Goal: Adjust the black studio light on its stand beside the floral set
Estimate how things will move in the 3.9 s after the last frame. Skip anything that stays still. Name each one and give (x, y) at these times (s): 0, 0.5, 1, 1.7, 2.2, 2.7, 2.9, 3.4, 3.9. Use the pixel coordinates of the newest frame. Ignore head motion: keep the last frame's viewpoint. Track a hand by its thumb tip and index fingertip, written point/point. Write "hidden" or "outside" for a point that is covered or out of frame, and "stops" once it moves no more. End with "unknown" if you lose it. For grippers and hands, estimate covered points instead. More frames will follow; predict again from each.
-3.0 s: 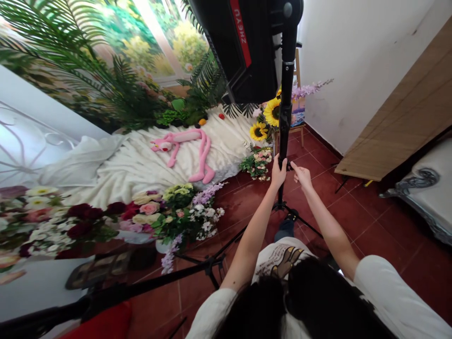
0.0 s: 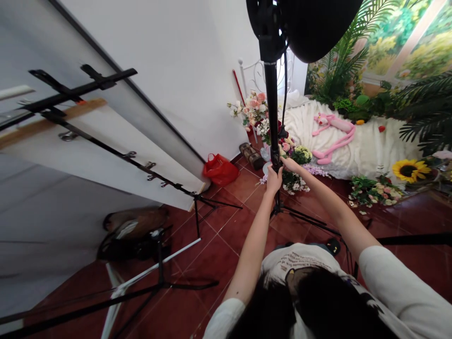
black studio light with round reflector on stand: (271, 80) (270, 82) (270, 80) (269, 81) (266, 68) (266, 63) (266, 64) (267, 61) (267, 60)
left hand: (281, 168)/(275, 165) (281, 168)/(275, 165) (281, 168)/(275, 166) (277, 165)/(275, 162) (278, 156)/(275, 155) (275, 141)/(275, 137) stops

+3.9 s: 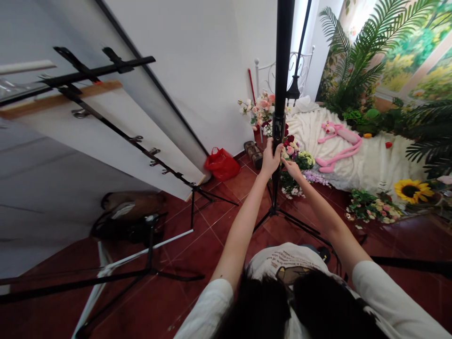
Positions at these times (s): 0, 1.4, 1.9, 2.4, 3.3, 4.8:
black studio light with round reflector on stand: (282, 66) (284, 66) (284, 69) (284, 74) (307, 182) (307, 182)
left hand: (281, 144)/(281, 142) (277, 164)/(279, 164) (277, 164)/(279, 164) (278, 163)/(280, 164) (345, 212)/(343, 215) outside

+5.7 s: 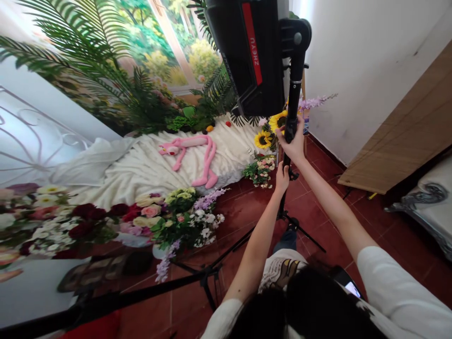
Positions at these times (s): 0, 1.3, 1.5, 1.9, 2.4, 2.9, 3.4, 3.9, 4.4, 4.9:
black ZHEYU studio light on stand: (256, 57) (265, 102) (267, 101) (268, 99) (267, 100) (266, 100) (266, 99) (267, 99) stops
left hand: (287, 164)/(288, 162) (294, 167)/(289, 160) (293, 166)/(288, 161) (292, 166)/(289, 162) (293, 166)/(290, 163) (293, 166)/(290, 164) (292, 166)/(288, 160) (292, 165)/(290, 160) (264, 209)/(262, 205) (156, 294)/(157, 299)
right hand: (275, 135)/(287, 114) (284, 171)/(288, 157) (295, 182)/(294, 176) (295, 186)/(292, 178) (304, 174)/(296, 176) (296, 185)/(291, 183) (298, 180)/(291, 176) (300, 172)/(293, 172) (284, 199)/(279, 199) (224, 222)/(224, 227)

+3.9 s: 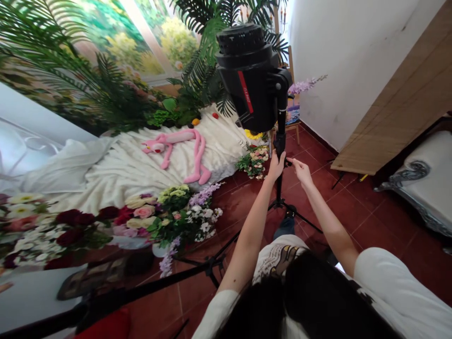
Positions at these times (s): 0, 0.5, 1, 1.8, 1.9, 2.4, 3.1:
left hand: (284, 151)/(283, 146) (260, 197)/(258, 193) (162, 286)/(163, 290) (55, 320)/(85, 295) stops
right hand: (293, 157)/(286, 158) (279, 185)/(274, 186) (221, 212)/(222, 217) (55, 303)/(91, 284) unknown

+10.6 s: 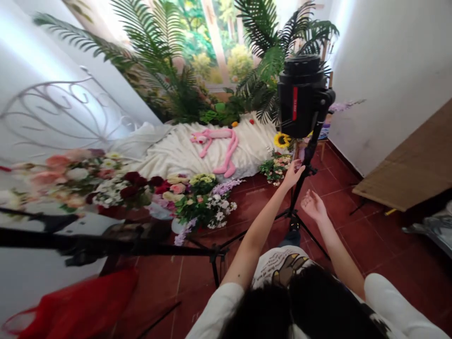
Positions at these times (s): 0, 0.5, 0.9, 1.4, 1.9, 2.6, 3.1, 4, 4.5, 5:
black ZHEYU studio light on stand: (302, 97) (299, 98) (300, 97) (300, 96) (299, 99) (304, 72) (304, 55) (303, 62) (303, 60) (303, 58)
left hand: (304, 164)/(302, 160) (314, 160)/(310, 158) stops
right hand: (311, 192)/(308, 191) (317, 168)/(319, 172) (315, 168)/(314, 169) (318, 170)/(318, 165) (299, 152)/(307, 149) (304, 137)/(309, 132) (307, 123)/(313, 116) (315, 180)/(310, 180) (321, 171)/(312, 169) (321, 166)/(313, 165)

